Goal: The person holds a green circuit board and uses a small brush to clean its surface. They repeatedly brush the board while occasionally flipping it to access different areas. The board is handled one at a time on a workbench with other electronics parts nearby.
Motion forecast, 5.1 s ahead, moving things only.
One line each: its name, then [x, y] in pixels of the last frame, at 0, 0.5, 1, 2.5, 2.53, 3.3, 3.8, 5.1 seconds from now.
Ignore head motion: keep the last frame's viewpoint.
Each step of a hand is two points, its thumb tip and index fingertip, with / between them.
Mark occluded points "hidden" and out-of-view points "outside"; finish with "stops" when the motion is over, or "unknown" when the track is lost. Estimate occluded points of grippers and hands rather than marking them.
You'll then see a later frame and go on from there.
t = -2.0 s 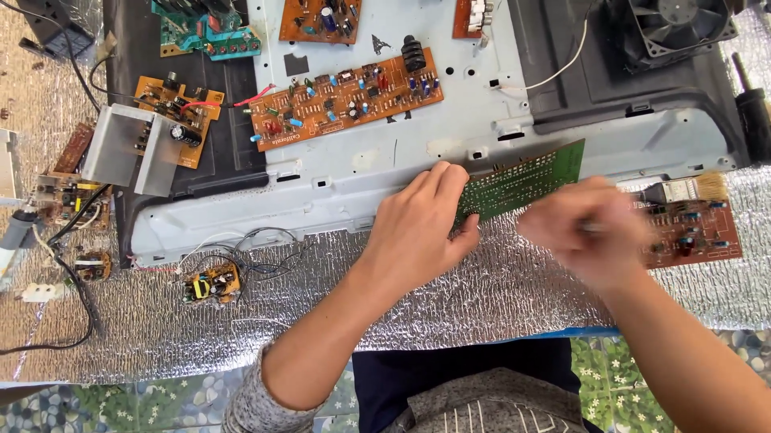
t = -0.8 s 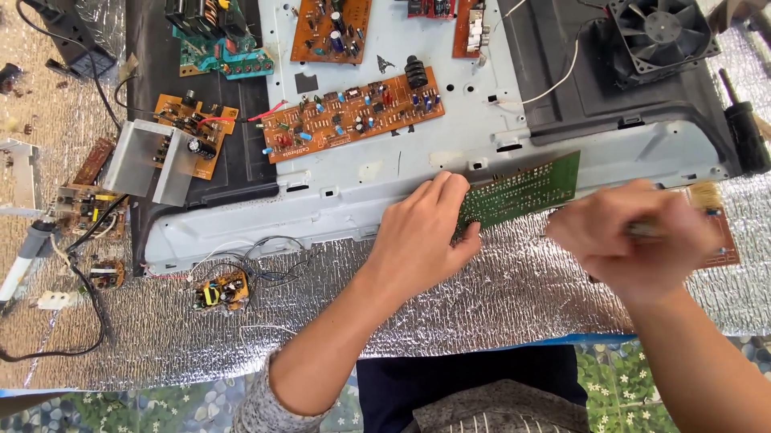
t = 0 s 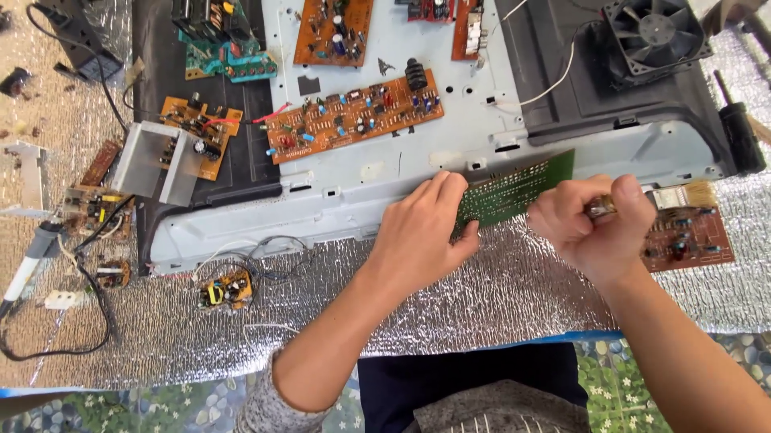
green and brown circuit board with blue capacitors: [508, 192] [507, 193] [507, 191] [519, 203] [519, 204] [508, 192] [517, 193] [498, 162]
small brass-handled tool: [600, 207] [623, 232] [603, 230] [553, 276] [553, 275] [516, 293] [514, 293] [601, 179]
left hand: [466, 224]/[459, 194] [466, 223]/[457, 190] [464, 222]/[457, 191] [471, 232]/[461, 198] [471, 232]/[461, 197] [467, 223]/[460, 195] [474, 223]/[466, 197] [425, 204]/[404, 165]
right hand: [624, 182]/[607, 233] [604, 195]/[594, 245] [628, 201]/[596, 257] [538, 283]/[536, 233] [539, 282]/[535, 233] [492, 304]/[507, 234] [486, 307]/[516, 242] [559, 149]/[558, 128]

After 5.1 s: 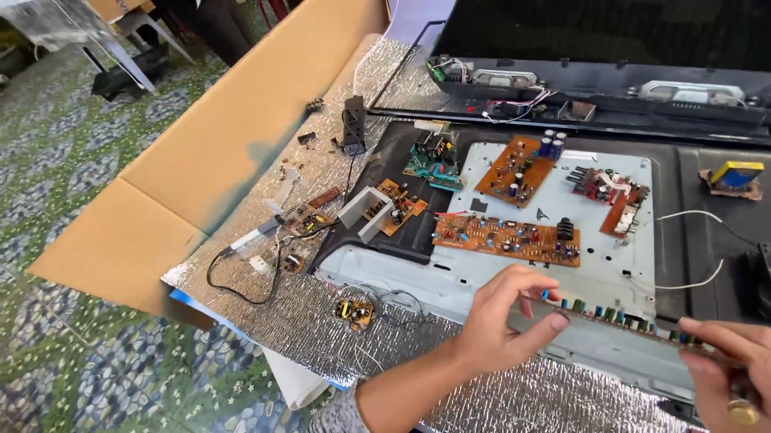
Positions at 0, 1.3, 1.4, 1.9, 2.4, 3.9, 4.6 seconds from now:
green and brown circuit board with blue capacitors: [626, 326] [668, 334] [670, 333] [670, 335] [672, 337] [657, 327] [646, 298]
small brass-handled tool: [738, 403] outside outside outside outside outside outside
left hand: [561, 318]/[555, 283] [558, 324]/[569, 313] [560, 328]/[570, 314] [570, 336]/[574, 317] [570, 330]/[571, 314] [554, 312]/[551, 272] [555, 315]/[538, 263]
right hand: [692, 352]/[694, 331] [736, 380]/[716, 294] [740, 378]/[718, 292] [740, 392]/[726, 298] [746, 414]/[725, 304] [703, 416]/[743, 311] [719, 336]/[719, 294]

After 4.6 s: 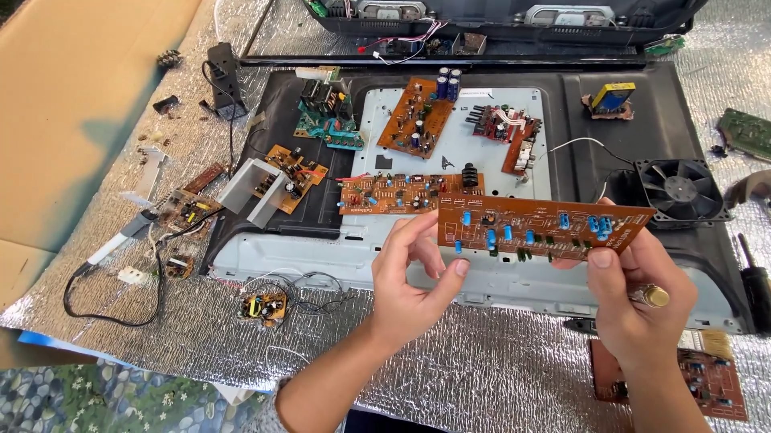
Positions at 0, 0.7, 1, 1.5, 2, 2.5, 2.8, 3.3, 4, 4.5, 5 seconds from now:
small brass-handled tool: [649, 295] [647, 284] [651, 285] [648, 296] [643, 294] [636, 283] stops
right hand: [597, 253]/[596, 214] [594, 252]/[606, 198] [594, 253]/[606, 200] stops

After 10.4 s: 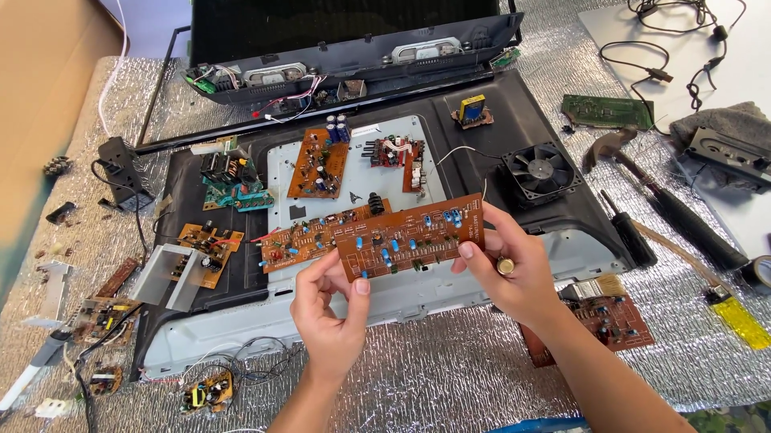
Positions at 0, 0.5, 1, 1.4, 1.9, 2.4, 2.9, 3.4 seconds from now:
left hand: [363, 282]/[337, 253] [362, 282]/[336, 252] [361, 282]/[336, 253] [362, 282]/[337, 252] [362, 282]/[337, 252] [362, 282]/[338, 252] [359, 279]/[336, 252] [347, 278]/[337, 250]

